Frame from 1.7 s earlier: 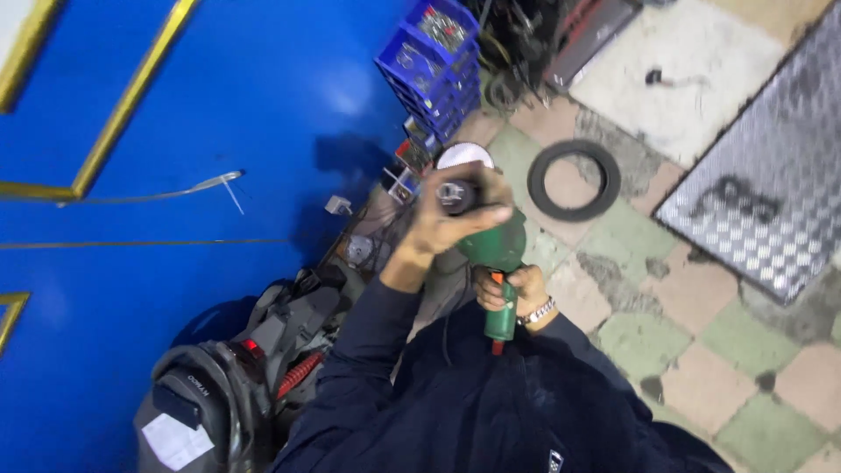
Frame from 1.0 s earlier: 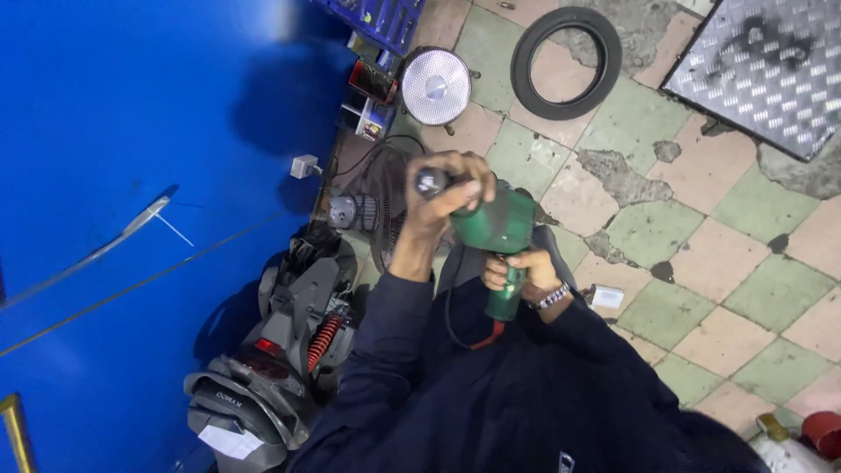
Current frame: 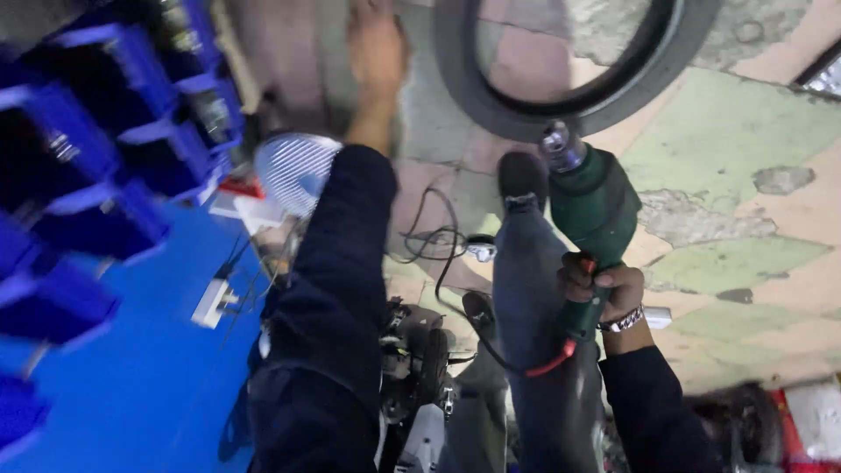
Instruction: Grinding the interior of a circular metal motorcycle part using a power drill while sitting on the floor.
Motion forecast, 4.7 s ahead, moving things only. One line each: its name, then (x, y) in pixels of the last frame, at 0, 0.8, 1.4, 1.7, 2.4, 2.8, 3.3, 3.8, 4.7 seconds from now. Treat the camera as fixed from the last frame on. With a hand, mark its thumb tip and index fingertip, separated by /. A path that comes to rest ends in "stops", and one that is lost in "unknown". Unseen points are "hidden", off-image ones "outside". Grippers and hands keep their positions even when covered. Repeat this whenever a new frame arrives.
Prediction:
green corded power drill: (591, 217) (535, 344) outside outside outside outside outside outside outside
small metal grinding bit: hidden (433, 456) outside outside outside outside outside outside (453, 437)
left hand: (387, 34)/outside (420, 466)/(403, 437) outside outside outside outside outside outside (412, 411)/(408, 407)
right hand: (604, 285)/(584, 263) (571, 394)/(533, 367) outside outside outside outside outside outside outside

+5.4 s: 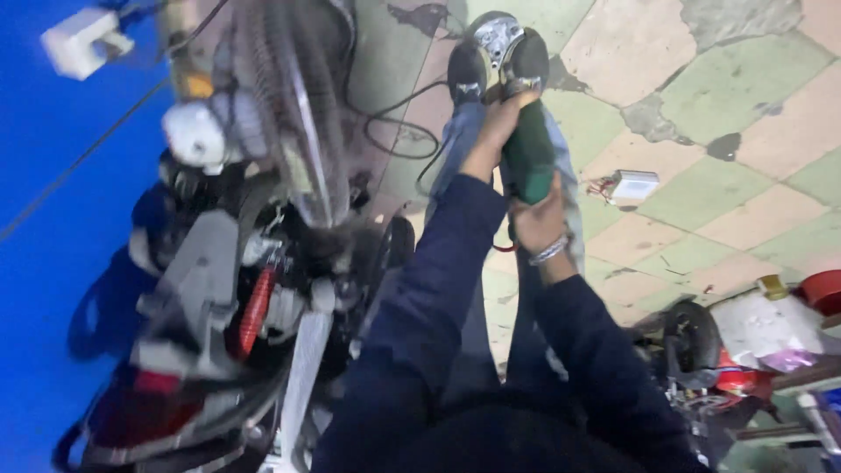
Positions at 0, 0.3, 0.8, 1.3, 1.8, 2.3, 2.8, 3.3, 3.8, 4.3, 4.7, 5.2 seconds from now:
green corded power drill: (527, 151) (515, 120) (510, 105) (511, 105) (515, 97) (505, 108) (510, 96) stops
left hand: (526, 98)/(529, 106) (518, 75)/(525, 91) (516, 65)/(524, 74) (515, 63)/(525, 68) (520, 52)/(527, 68) (505, 64)/(516, 69) (513, 50)/(524, 62) (514, 47)/(522, 57) (516, 51)/(525, 56) stops
right hand: (516, 201)/(530, 170) (500, 164)/(534, 122) (498, 152)/(533, 110) (498, 148)/(534, 104) (500, 146)/(536, 101) (493, 147)/(527, 101) (497, 143)/(531, 96) stops

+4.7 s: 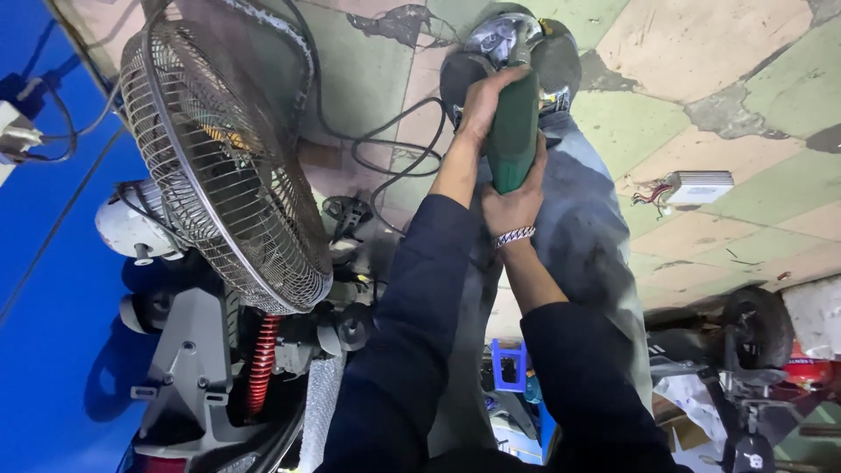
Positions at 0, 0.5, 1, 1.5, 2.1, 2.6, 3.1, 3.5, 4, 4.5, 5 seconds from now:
left hand: (518, 70)/(532, 76) (520, 70)/(533, 77) (517, 74)/(530, 84) (551, 80)/(529, 87) (536, 79)/(537, 86) (525, 80)/(536, 89) (524, 80)/(536, 88) (525, 83)/(536, 87) (525, 83)/(536, 88) (515, 78)/(531, 82) (491, 77)/(510, 76)

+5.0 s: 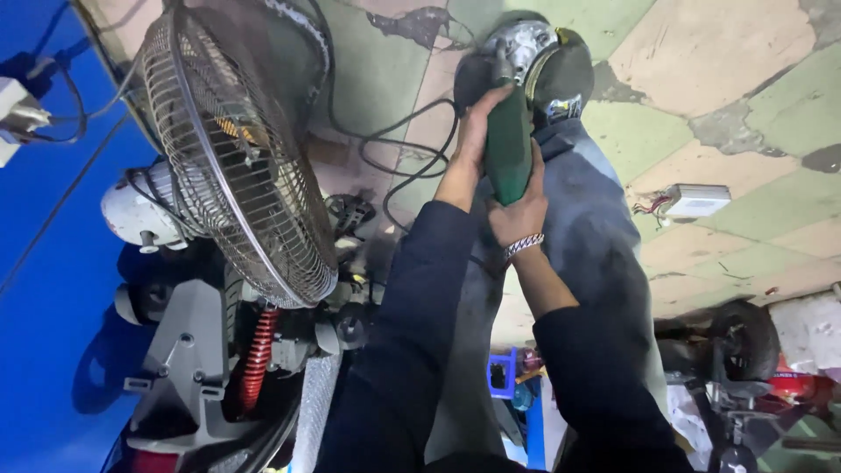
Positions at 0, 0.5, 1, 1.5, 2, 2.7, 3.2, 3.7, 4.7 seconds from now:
green corded power drill: (507, 145) (511, 146) (508, 143) (506, 138) (514, 140) (582, 126) (618, 81) (546, 133) (516, 156)
left hand: (501, 89)/(518, 89) (504, 90)/(521, 103) (499, 87)/(519, 94) (498, 81)/(518, 89) (508, 87)/(525, 92) (567, 59)/(555, 96) (564, 31)/(572, 62) (532, 83)/(548, 86) (498, 114)/(516, 111)
right hand: (499, 199)/(534, 141) (501, 194)/(536, 143) (498, 190)/(534, 140) (501, 194)/(537, 135) (507, 196)/(541, 142) (565, 178)/(576, 155) (617, 138)/(611, 132) (537, 188)/(575, 135) (514, 210)/(546, 157)

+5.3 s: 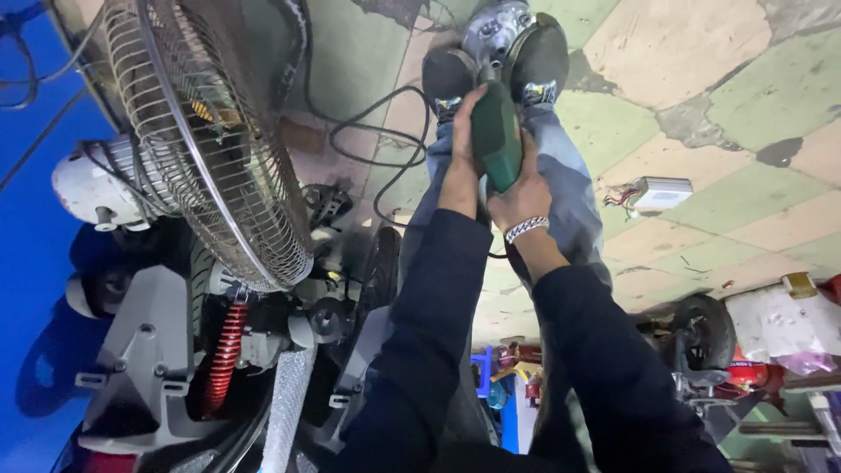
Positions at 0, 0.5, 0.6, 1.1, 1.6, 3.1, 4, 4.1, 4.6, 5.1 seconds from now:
green corded power drill: (497, 135) (493, 125) (493, 134) (496, 134) (497, 135) (516, 120) (523, 107) (525, 114) (529, 109) (521, 110)
left hand: (480, 92)/(497, 89) (479, 81)/(497, 86) (475, 84)/(496, 87) (480, 90)/(498, 91) (483, 88)/(500, 86) (508, 60)/(524, 70) (516, 51)/(530, 51) (517, 51)/(530, 56) (522, 51)/(535, 57) (513, 51)/(525, 54)
right hand: (495, 184)/(528, 131) (489, 179)/(523, 127) (491, 179)/(524, 128) (496, 184)/(529, 132) (489, 179)/(528, 131) (507, 171)/(546, 117) (510, 157)/(554, 108) stops

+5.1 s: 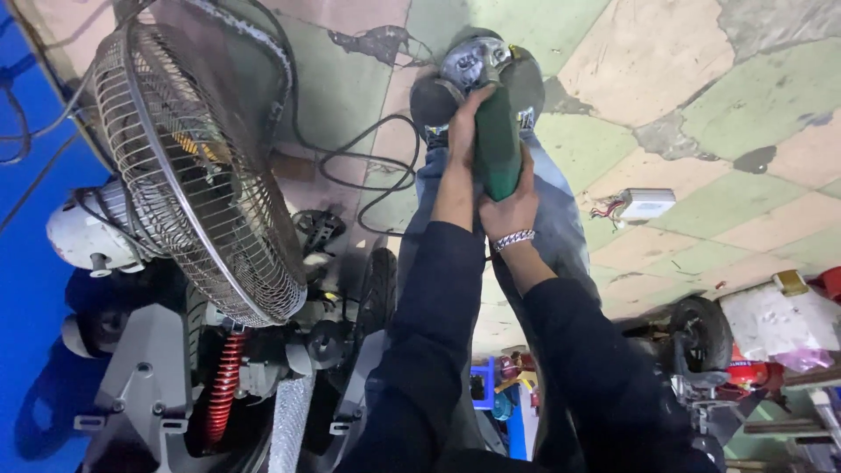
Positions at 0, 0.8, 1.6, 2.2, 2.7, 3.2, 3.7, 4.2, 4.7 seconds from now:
green corded power drill: (497, 142) (499, 141) (497, 140) (497, 142) (501, 145) (525, 153) (579, 160) (568, 138) (544, 138)
round silver metal motorcycle part: (474, 62) (474, 62) (474, 62) (474, 62) (474, 62) (479, 56) (493, 36) (496, 47) (521, 42)
left hand: (486, 89)/(498, 90) (488, 86)/(498, 88) (485, 90)/(498, 93) (508, 85)/(500, 89) (494, 93)/(506, 100) (486, 82)/(468, 72) (471, 39)/(460, 24) (462, 64)/(451, 43) (553, 84)/(535, 92)
right hand: (490, 191)/(523, 142) (490, 189)/(526, 142) (487, 189)/(524, 144) (486, 190)/(522, 144) (488, 189)/(526, 147) (512, 207)/(547, 164) (552, 216)/(577, 188) (538, 199)/(561, 166) (515, 193)/(535, 167)

